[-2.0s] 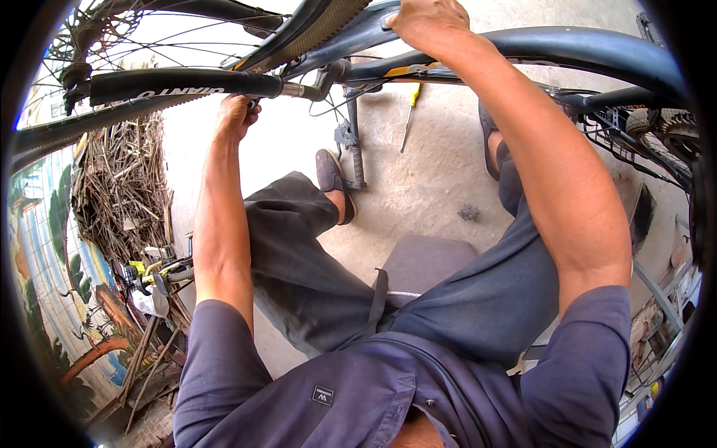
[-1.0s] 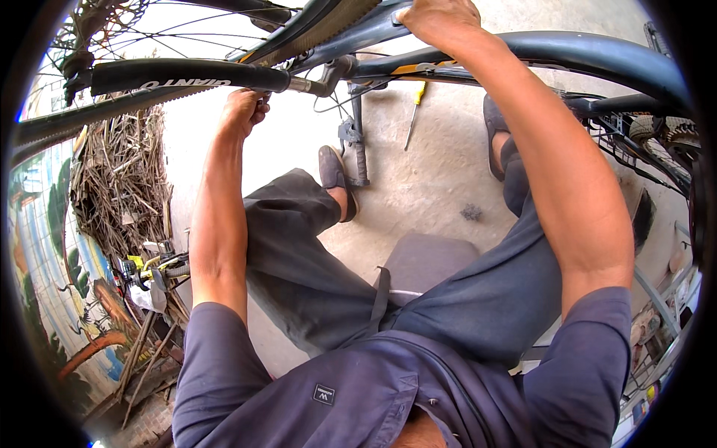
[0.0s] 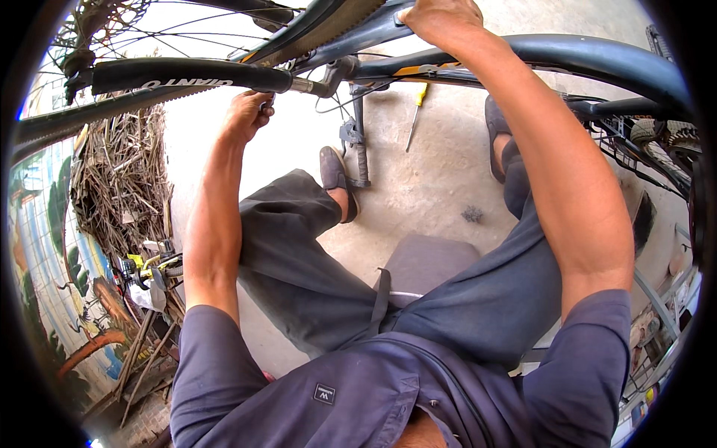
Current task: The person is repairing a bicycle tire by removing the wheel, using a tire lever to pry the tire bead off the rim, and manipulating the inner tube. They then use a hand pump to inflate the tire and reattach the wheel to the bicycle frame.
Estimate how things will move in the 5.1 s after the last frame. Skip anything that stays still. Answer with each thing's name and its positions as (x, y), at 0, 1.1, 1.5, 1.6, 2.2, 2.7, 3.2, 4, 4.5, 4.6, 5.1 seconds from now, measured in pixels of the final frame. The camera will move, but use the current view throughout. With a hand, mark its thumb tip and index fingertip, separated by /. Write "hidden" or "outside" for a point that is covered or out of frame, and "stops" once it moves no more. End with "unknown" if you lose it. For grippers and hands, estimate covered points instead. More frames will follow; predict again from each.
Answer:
left hand: (270, 90)/(269, 94) (260, 89)/(258, 92) (259, 73)/(255, 77) (259, 71)/(255, 74) (260, 69)/(260, 68) (257, 70)/(259, 70) (262, 69)/(262, 68) (273, 69)/(273, 68) (266, 73)/(267, 77) stops

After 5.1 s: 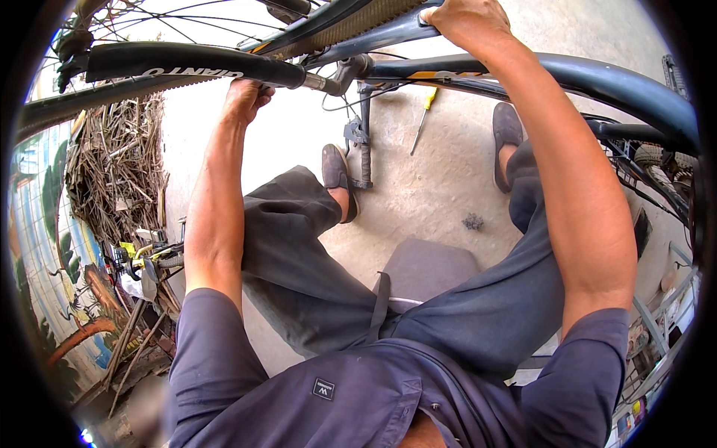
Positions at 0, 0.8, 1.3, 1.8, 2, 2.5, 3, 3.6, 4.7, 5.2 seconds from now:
left hand: (270, 67)/(270, 71) (281, 65)/(280, 69) (270, 75)/(270, 81) (272, 65)/(273, 73) (277, 65)/(277, 73) (280, 67)/(279, 73) (267, 72)/(268, 76) (273, 66)/(274, 69) (279, 79)/(281, 84) (280, 60)/(278, 65)
right hand: (434, 14)/(440, 1) (431, 16)/(442, 13) (332, 181)/(332, 159) (278, 406)/(284, 396) (323, 375)/(324, 358) (449, 19)/(474, 21) (450, 21)/(470, 28) (449, 18)/(468, 21) (445, 13)/(466, 18) (450, 18)/(468, 19)

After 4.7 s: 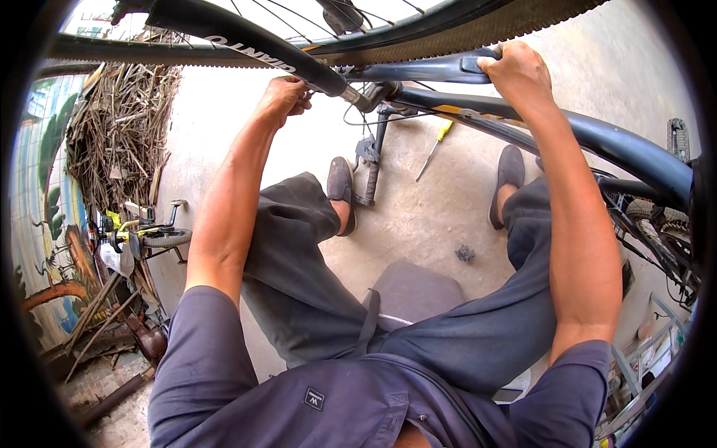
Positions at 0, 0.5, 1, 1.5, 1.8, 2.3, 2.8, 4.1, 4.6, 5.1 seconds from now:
left hand: (310, 83)/(310, 88) (316, 65)/(312, 69) (312, 80)/(312, 86) (311, 66)/(309, 73) (311, 68)/(308, 74) (309, 72)/(304, 79) (314, 66)/(309, 74) (312, 70)/(307, 77) (319, 66)/(317, 73) (318, 83)/(316, 87)

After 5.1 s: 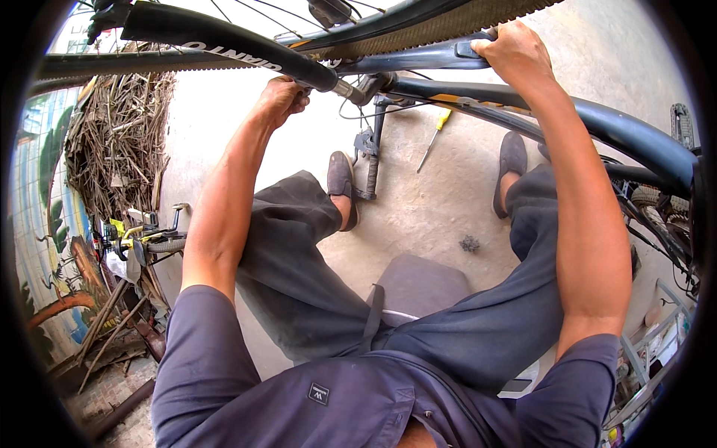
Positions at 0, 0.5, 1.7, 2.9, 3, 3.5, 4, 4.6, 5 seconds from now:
left hand: (310, 79)/(309, 83) (307, 56)/(305, 62) (311, 60)/(307, 61) (298, 58)/(294, 66) (299, 60)/(295, 67) (305, 74)/(301, 79) (303, 65)/(299, 70) (305, 71)/(303, 78) (302, 59)/(299, 64)

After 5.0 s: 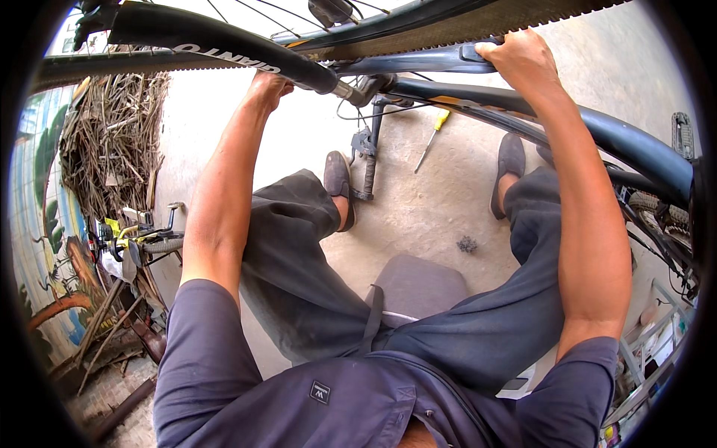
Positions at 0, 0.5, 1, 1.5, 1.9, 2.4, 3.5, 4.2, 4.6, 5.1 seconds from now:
left hand: (300, 58)/(297, 63) (302, 75)/(297, 87) (303, 60)/(302, 69) (308, 81)/(307, 87) (309, 63)/(306, 67) (313, 78)/(314, 84) (310, 77)/(310, 83) (311, 64)/(312, 68) (310, 75)/(308, 80) (314, 63)/(310, 60)

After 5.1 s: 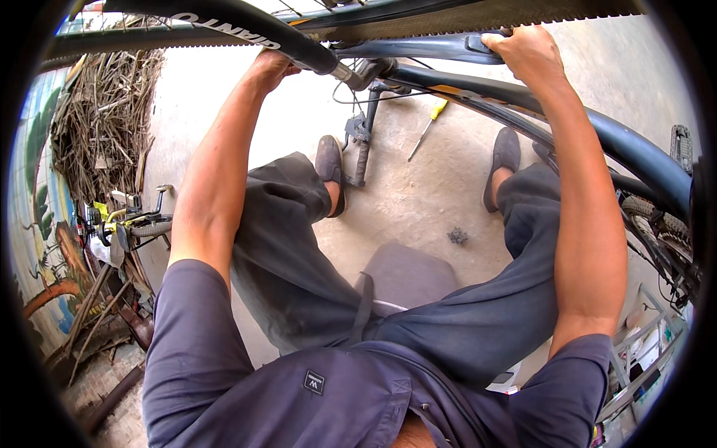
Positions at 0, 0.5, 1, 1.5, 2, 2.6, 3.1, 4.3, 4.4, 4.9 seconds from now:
blue-grey Giant bicycle: (414, 76) (413, 76) (414, 75) (413, 77) (413, 76) (411, 80) (369, 103) (278, 119) stops
small metal wrench: (304, 64) (307, 64) (307, 65) (307, 65) (307, 62) (265, 96) hidden hidden hidden hidden
left hand: (312, 44)/(308, 42) (312, 55)/(311, 62) (311, 45)/(311, 45) (311, 52)/(312, 59) (316, 44)/(317, 53) (265, 83)/(261, 98) (177, 80)/(184, 81) (173, 63)/(180, 59) stops
right hand: (486, 40)/(510, 45) (484, 34)/(502, 39) (498, 43)/(496, 39) (485, 38)/(502, 43) (487, 38)/(508, 46) (489, 30)/(505, 33) (500, 61)/(512, 72) (382, 167)/(387, 149) (377, 158)/(380, 139) (388, 163)/(395, 153)

